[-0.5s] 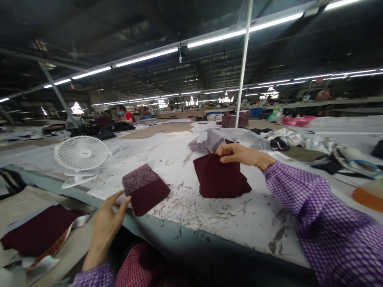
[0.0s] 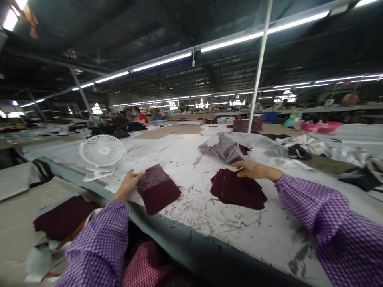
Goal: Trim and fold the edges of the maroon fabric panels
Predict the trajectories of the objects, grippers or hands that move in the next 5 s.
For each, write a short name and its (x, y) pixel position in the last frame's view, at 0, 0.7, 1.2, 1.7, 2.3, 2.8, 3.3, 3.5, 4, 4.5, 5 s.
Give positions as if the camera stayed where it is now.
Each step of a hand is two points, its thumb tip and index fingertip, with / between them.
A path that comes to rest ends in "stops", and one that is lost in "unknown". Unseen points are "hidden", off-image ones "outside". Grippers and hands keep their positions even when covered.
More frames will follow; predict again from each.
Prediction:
maroon fabric panel: (238, 188) (238, 192) (237, 178) stops
maroon fabric panel: (162, 196) (162, 196) (162, 196) (171, 199) (178, 201) (178, 202) (202, 168) (210, 158) (190, 235) (204, 233) (202, 226)
stack of maroon panels with speckled edges: (158, 188) (161, 187) (171, 191) (164, 189) (166, 193) stops
left hand: (145, 170)/(136, 168) (153, 184)/(142, 165) unknown
right hand: (239, 176)/(233, 169) (217, 188)/(213, 188) (177, 236)/(173, 209) (177, 213)/(180, 212) (178, 209)/(184, 213) (180, 198)/(188, 202) unknown

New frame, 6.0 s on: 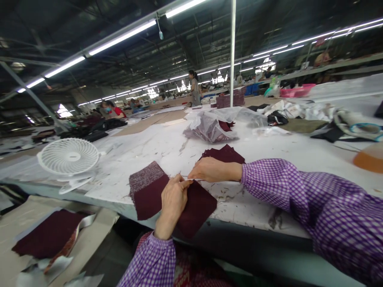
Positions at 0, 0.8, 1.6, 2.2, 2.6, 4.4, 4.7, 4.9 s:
maroon fabric panel: (194, 207) (187, 210) (185, 213) (186, 211) (215, 166) (218, 157) stops
maroon fabric panel: hidden hidden hidden hidden (156, 192) (164, 187) (181, 192) (188, 199)
left hand: (187, 183)/(194, 181) (166, 198)/(172, 198) (163, 199)/(168, 200) (164, 209)/(163, 203) (153, 199)/(158, 201) (171, 206)/(178, 202) (184, 218)/(186, 206) (169, 180)/(166, 174)
right hand: (195, 177)/(192, 182) (199, 182)/(191, 188) (190, 184)/(174, 193) (186, 192)/(184, 186) (215, 154)/(216, 154) (174, 170)/(170, 173) (186, 198)/(176, 188) (186, 198)/(176, 187)

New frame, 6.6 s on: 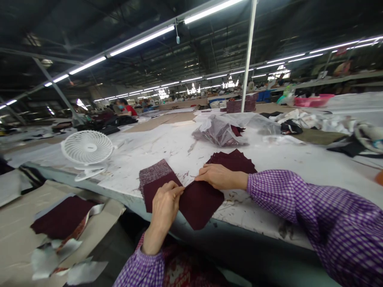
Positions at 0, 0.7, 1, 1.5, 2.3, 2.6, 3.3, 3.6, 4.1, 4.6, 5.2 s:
maroon fabric panel: (200, 203) (199, 205) (199, 205) (189, 195) (194, 193) (219, 167) (230, 159) stops
maroon fabric panel: hidden hidden hidden hidden hidden (164, 187) (163, 188) (162, 189) (120, 184) (153, 194) (198, 208)
left hand: (181, 190)/(185, 192) (174, 194)/(179, 196) (165, 194)/(170, 192) (172, 197)/(175, 194) (171, 195)/(172, 192) (174, 198)/(173, 193) (162, 188)/(161, 189) (160, 189)/(161, 189) (112, 189)/(110, 190) unknown
right hand: (207, 179)/(197, 183) (199, 184)/(185, 191) (196, 186)/(179, 196) (195, 190)/(174, 197) (186, 186)/(178, 185) (211, 150)/(206, 153) (176, 175)/(175, 179) (170, 171)/(169, 176) (169, 186)/(168, 183) (169, 167)/(168, 174) (194, 192)/(180, 172)

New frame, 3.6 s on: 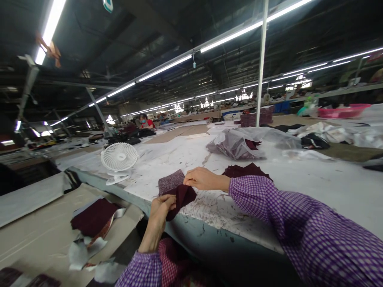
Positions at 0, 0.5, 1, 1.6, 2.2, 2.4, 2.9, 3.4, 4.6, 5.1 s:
maroon fabric panel: (180, 199) (144, 191) (171, 202) (214, 220) stops
left hand: (177, 198)/(178, 198) (137, 194)/(136, 195) unknown
right hand: (187, 182)/(186, 186) (185, 196)/(184, 193) (186, 177)/(185, 184) (210, 203)/(196, 183) (221, 191)/(219, 193) (222, 194)/(219, 196) (220, 192)/(215, 193) (222, 190)/(217, 192) (216, 197)/(202, 203) (214, 196)/(198, 206)

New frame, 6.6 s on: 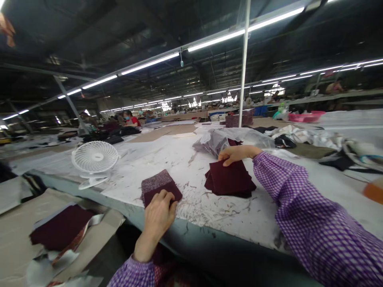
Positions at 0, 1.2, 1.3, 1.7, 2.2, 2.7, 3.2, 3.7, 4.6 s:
maroon fabric panel: (164, 192) (99, 211) (113, 204) (177, 199) (197, 215) (203, 215) (203, 216) (205, 215) (200, 217)
left hand: (174, 200)/(174, 202) (88, 211)/(85, 214) (110, 202)/(110, 207) (182, 203)/(186, 208) (193, 190)/(192, 187) (195, 192)/(201, 189) (195, 192)/(200, 193) (193, 195)/(199, 193) (181, 204)/(186, 204)

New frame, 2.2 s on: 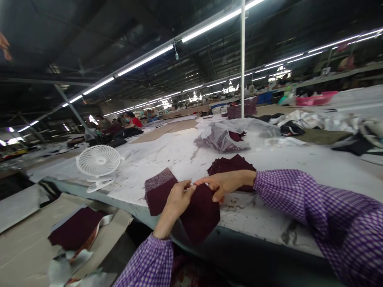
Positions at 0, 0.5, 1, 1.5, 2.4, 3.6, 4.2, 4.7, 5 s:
maroon fabric panel: (199, 212) (205, 212) (205, 213) (206, 212) (200, 216) (196, 220) (201, 216) (234, 170) (230, 170)
maroon fabric panel: (160, 197) (160, 197) (160, 197) (160, 197) (160, 197) (160, 197) (160, 197) (160, 197) (168, 190)
left hand: (195, 187)/(194, 184) (198, 189)/(203, 185) (197, 189)/(203, 189) (195, 192)/(201, 190) (184, 201)/(189, 201) (173, 204)/(177, 201) (175, 205)/(176, 201) (174, 197)/(177, 199) (166, 193)/(168, 194)
right hand: (214, 202)/(193, 186) (211, 186)/(206, 189) (209, 185)/(204, 187) (207, 186)/(198, 186) (207, 190)/(193, 197) (194, 196)/(177, 206) (194, 201)/(192, 191) (228, 159)/(224, 156) (227, 157)/(225, 154)

